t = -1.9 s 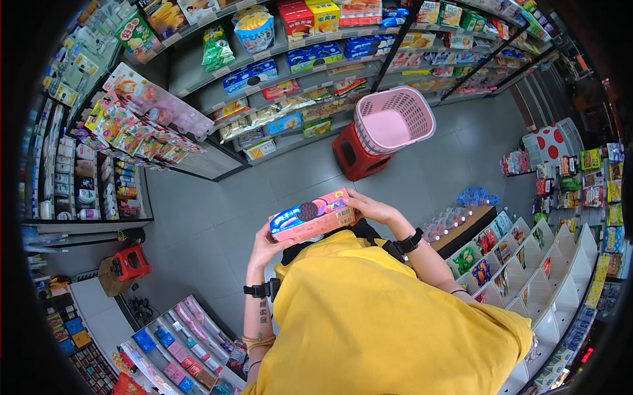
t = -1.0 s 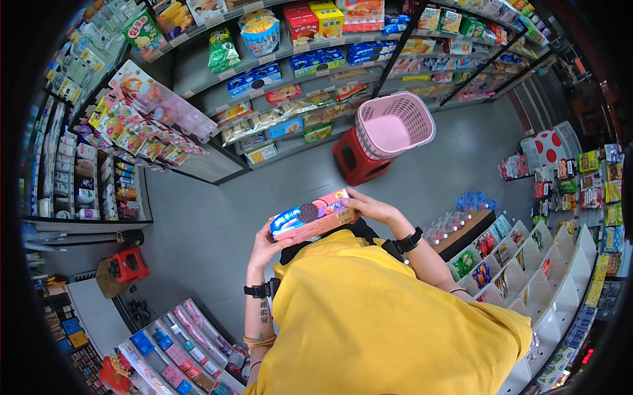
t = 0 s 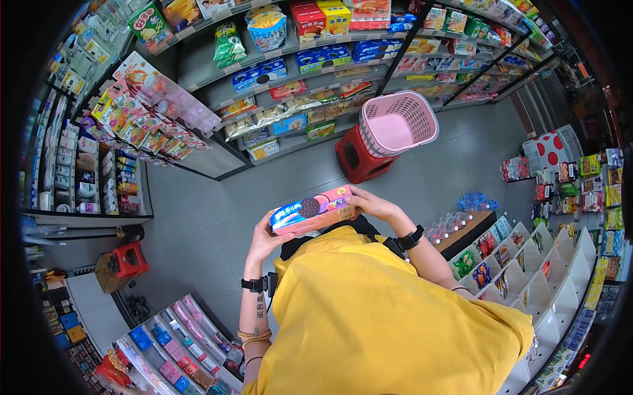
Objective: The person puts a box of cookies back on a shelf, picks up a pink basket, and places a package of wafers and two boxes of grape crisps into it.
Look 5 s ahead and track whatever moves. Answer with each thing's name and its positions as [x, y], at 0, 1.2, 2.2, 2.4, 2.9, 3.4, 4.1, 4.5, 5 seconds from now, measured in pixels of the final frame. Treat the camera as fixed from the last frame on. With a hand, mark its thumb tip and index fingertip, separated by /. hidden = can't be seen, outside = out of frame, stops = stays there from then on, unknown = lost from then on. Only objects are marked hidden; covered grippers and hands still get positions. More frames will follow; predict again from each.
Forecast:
blue and pink Oreo cookie box: [314, 210] [310, 215] [314, 214] [314, 213] [316, 211] [305, 215] [297, 191] [293, 139] [292, 119]
left hand: [295, 236]/[285, 211] [294, 240]/[284, 216] [297, 239]/[288, 216] [298, 239]/[289, 217] [300, 238]/[290, 214] [275, 231]/[275, 216] [275, 213]/[261, 188] [272, 156]/[251, 139] [275, 129]/[250, 115]
right hand: [345, 197]/[337, 192] [344, 197]/[337, 193] [347, 196]/[339, 193] [347, 196]/[340, 191] [348, 194]/[341, 190] [337, 206]/[329, 188] [330, 191]/[317, 158] [326, 134]/[306, 121] [331, 117]/[302, 111]

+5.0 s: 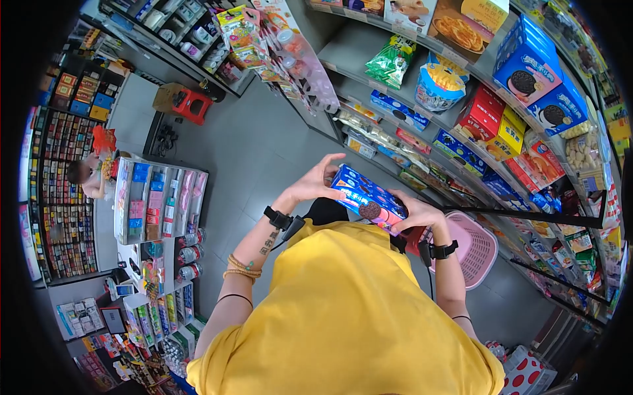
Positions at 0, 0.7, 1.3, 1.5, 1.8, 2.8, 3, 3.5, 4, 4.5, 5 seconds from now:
blue and pink Oreo cookie box: [369, 198] [389, 142] [355, 103] [347, 93] [349, 91] [354, 87] [355, 85] [357, 86] [352, 85] [345, 82] [346, 81]
pink toy blister pack: [299, 57] [299, 57] [289, 47] [293, 43] [293, 44] [294, 50] [295, 49] stops
left hand: [344, 198]/[345, 156] [343, 105]/[343, 85] [318, 108]/[319, 95] [315, 110]/[319, 101] [315, 111]/[318, 101] [319, 114]/[320, 97] [317, 115]/[319, 97] [324, 114]/[324, 99] [355, 99]/[351, 86] [364, 101]/[365, 78] [356, 93]/[366, 77]
right hand: [394, 232]/[389, 193] [392, 168]/[411, 144] [357, 121]/[382, 104] [344, 108]/[365, 91] [350, 108]/[365, 83] [351, 90]/[362, 87] [353, 90]/[362, 89] [356, 91]/[361, 91] [353, 93]/[361, 87] [384, 110]/[396, 100] [393, 112]/[403, 101]

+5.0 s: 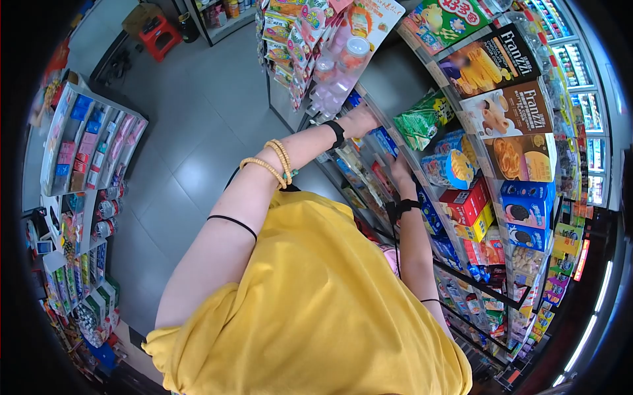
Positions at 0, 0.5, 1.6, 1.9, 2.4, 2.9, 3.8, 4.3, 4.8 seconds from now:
left hand: [367, 126]/[386, 117] [362, 127]/[385, 116] [365, 130]/[383, 119] [290, 162]/[293, 151] [232, 245]/[228, 240] [251, 215]/[249, 208] [243, 261]/[240, 254] [314, 304]/[315, 294] [365, 295]/[359, 277]
right hand: [386, 154]/[398, 146] [388, 164]/[402, 151] [386, 163]/[404, 153] [387, 166]/[403, 157] [365, 231]/[360, 220] outside [319, 333]/[321, 331] [344, 351]/[343, 346] [365, 346]/[364, 342]

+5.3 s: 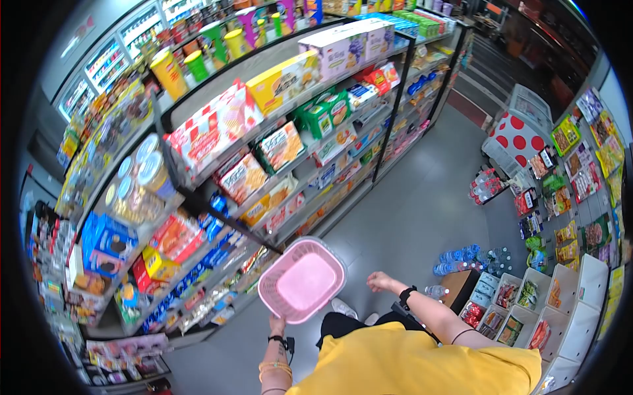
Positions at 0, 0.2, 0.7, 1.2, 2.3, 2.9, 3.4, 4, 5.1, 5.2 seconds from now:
pink plastic basket: [302, 280] [303, 279] [330, 279] [364, 270] [415, 268] [416, 271] [430, 264] [440, 267] [381, 226] [377, 226]
red plastic stool: [303, 288] [303, 288] [303, 288] [303, 288] [307, 288] [305, 292] [336, 271] [362, 243] [348, 238] [348, 238]
left hand: [284, 313]/[273, 312] [284, 315]/[278, 312] [303, 312]/[301, 307] [328, 299]/[326, 293] [310, 290]/[299, 285] [312, 280]/[308, 283] [352, 252]/[344, 255] [380, 229]/[372, 230] [329, 324]/[328, 326] [331, 331]/[331, 334]
right hand: [366, 282]/[367, 280] [363, 284]/[363, 282] [368, 269]/[376, 258] [404, 266]/[403, 261] [440, 280]/[443, 272] [445, 279]/[447, 272] [459, 273]/[462, 267] [467, 276]/[471, 270] [416, 207]/[411, 201] [410, 206]/[405, 201]

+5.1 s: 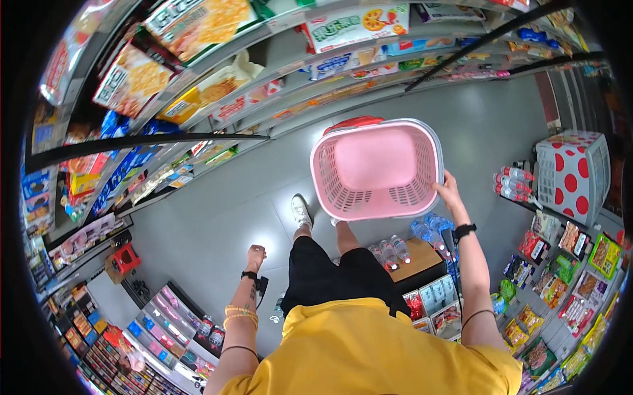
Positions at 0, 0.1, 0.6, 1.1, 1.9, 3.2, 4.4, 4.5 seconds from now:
left hand: [263, 248]/[262, 248] [261, 259]/[261, 260] [266, 276]/[267, 275] [260, 286]/[260, 285] [235, 245]/[230, 241] unknown
right hand: [433, 184]/[433, 169] [427, 175]/[425, 161] [424, 166]/[424, 156] [433, 150]/[443, 140] unknown

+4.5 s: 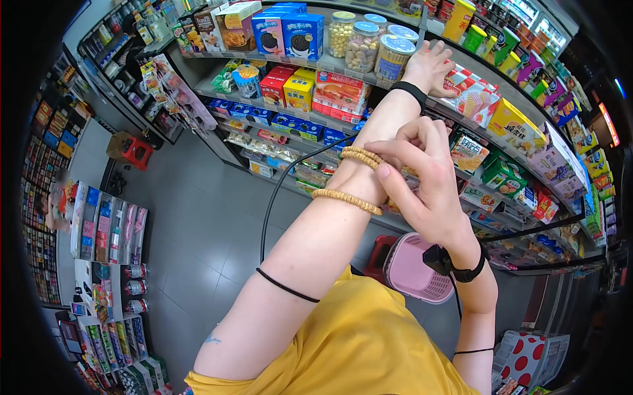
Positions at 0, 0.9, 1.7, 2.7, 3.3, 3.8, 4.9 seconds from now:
left hand: [453, 96]/[450, 61] [459, 82]/[446, 50] [453, 64]/[440, 44] [456, 67]/[444, 46] [456, 67]/[440, 35] [458, 70]/[436, 33] [453, 67]/[439, 46]
right hand: [388, 171]/[382, 150] [400, 248]/[413, 204] [531, 384]/[536, 373] [401, 318]/[400, 318] [406, 303]/[405, 303] [406, 304]/[405, 304] [405, 326]/[408, 321]

